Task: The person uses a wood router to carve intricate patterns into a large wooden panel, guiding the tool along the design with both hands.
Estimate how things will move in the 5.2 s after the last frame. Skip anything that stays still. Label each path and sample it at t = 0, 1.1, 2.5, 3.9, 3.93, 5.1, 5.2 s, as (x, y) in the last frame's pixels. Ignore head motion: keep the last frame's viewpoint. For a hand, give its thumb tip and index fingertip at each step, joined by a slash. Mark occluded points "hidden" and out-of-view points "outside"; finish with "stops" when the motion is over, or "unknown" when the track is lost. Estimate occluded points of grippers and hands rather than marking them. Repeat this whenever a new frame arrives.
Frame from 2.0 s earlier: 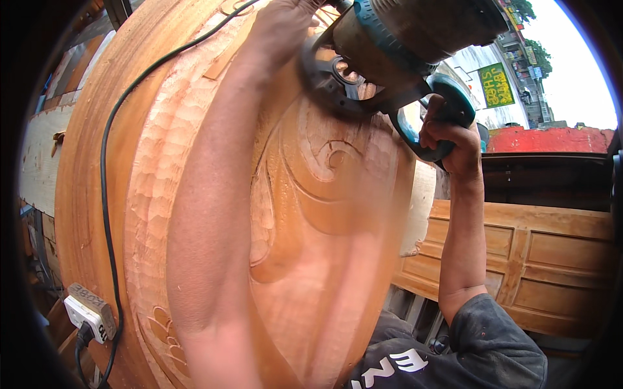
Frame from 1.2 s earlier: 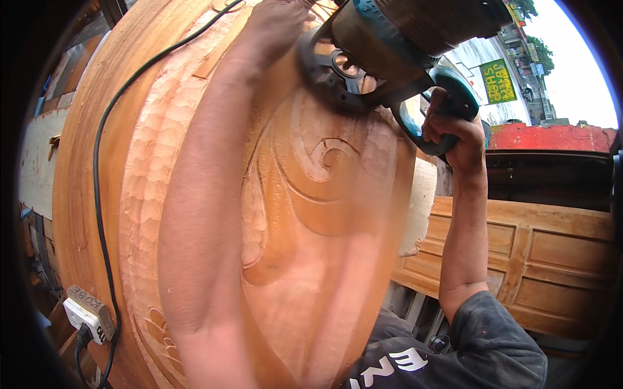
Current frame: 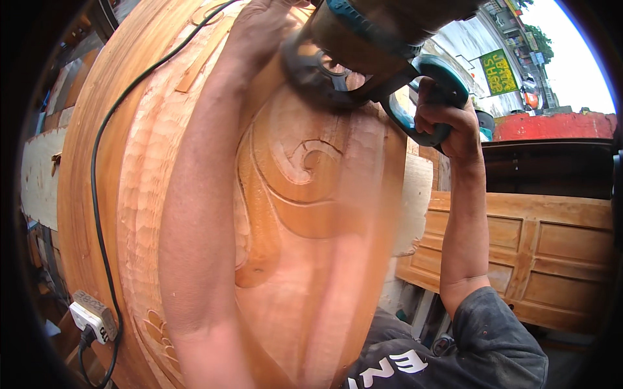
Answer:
right hand: (426, 110)/(422, 92) (435, 114)/(428, 91) (443, 105)/(436, 86) (431, 104)/(425, 87) (431, 104)/(425, 87) (437, 105)/(430, 87) (437, 105)/(430, 87)

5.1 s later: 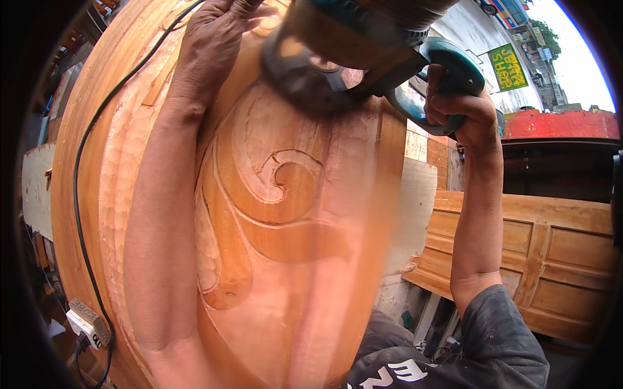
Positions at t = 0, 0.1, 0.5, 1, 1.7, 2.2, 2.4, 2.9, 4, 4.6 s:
wood router with teal handle: (358, 37) (358, 38) (358, 35) (355, 32) (364, 32) (367, 37) (364, 37) (365, 42) (359, 52) (355, 62)
right hand: (439, 101)/(431, 80) (439, 101)/(431, 80) (439, 101)/(434, 81) (437, 98)/(428, 76) (440, 106)/(433, 83) (440, 105)/(431, 83) (439, 109)/(430, 87) (439, 114)/(432, 93) (438, 127)/(430, 105) (439, 129)/(428, 106)

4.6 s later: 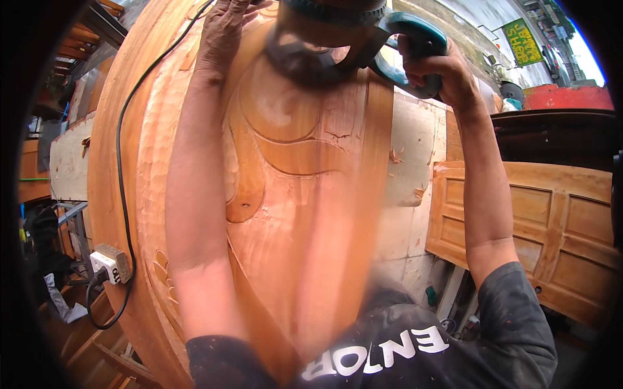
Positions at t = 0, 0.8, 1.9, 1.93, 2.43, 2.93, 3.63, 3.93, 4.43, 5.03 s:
wood router with teal handle: (334, 24) (334, 30) (333, 41) (333, 41) (332, 47) (334, 51) (335, 57) (333, 59) (335, 65) (331, 67)
left hand: outside outside outside outside outside outside (244, 2)/(254, 0) (241, 5)/(252, 3) (241, 8)/(250, 5) (233, 14)/(247, 10)
right hand: (411, 65)/(402, 50) (412, 73)/(403, 57) (418, 93)/(400, 67) (417, 93)/(400, 67) (412, 95)/(404, 73) (416, 101)/(406, 79) (418, 110)/(408, 86) (416, 114)/(408, 91) (417, 116)/(409, 93) (413, 119)/(406, 96)

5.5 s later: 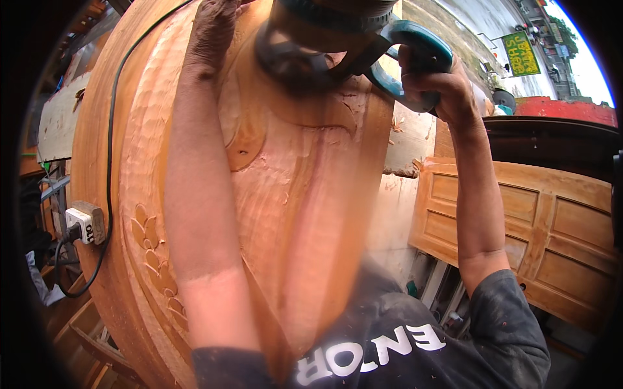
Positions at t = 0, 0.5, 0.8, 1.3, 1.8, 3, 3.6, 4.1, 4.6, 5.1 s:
wood router with teal handle: (331, 27) (323, 27) (320, 28) (315, 25) (307, 24) (303, 26) (308, 24) (315, 26) (307, 28) (309, 33)
right hand: (408, 81)/(403, 61) (405, 80)/(397, 60) (405, 77)/(395, 55) (401, 74)/(392, 54) (394, 71)/(384, 52) (389, 73)/(381, 53) (395, 74)/(385, 54) (398, 79)/(388, 59) (392, 79)/(383, 58) (395, 84)/(387, 62)

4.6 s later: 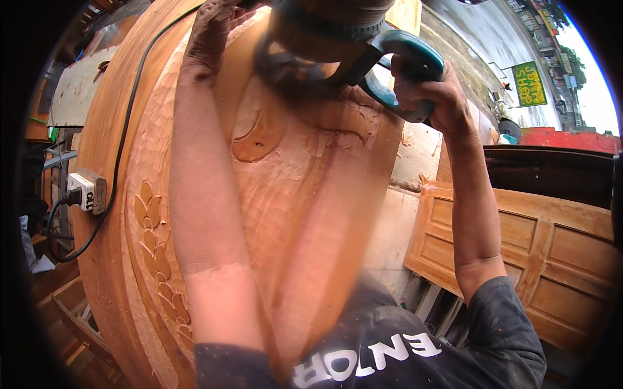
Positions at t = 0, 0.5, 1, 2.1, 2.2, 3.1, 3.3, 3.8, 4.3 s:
wood router with teal handle: (331, 37) (332, 42) (327, 22) (325, 22) (327, 23) (345, 27) (351, 30) (357, 31) (363, 29)
right hand: (403, 92)/(397, 72) (406, 97)/(400, 76) (403, 78)/(395, 62) (403, 62)/(392, 49) (406, 63)/(394, 50) (420, 73)/(408, 57) (422, 74)/(411, 57) (426, 76)/(417, 60) (429, 73)/(419, 56)

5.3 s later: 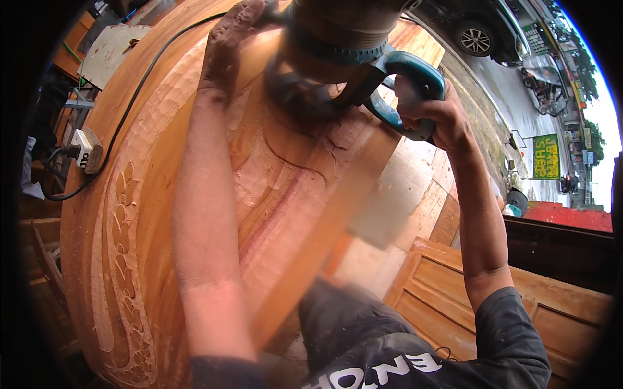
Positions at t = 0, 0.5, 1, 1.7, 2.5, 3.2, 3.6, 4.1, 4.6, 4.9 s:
wood router with teal handle: (336, 56) (323, 49) (318, 43) (331, 48) (350, 54) (361, 61) (364, 61) (357, 53) (349, 47) (348, 42)
left hand: (250, 3)/(267, 4) (229, 10)/(241, 2) outside (248, 8)/(257, 8) (269, 7)/outside (282, 15)/(291, 5) (288, 17)/(296, 6) (283, 11)/(292, 0) (273, 2)/outside (265, 1)/outside
right hand: (405, 112)/(400, 94) (396, 103)/(389, 85) (391, 93)/(383, 77) (401, 101)/(395, 85) (416, 112)/(410, 94) (426, 122)/(418, 102) (426, 122)/(421, 103) (421, 112)/(417, 95) (415, 103)/(410, 87) (413, 101)/(407, 85)

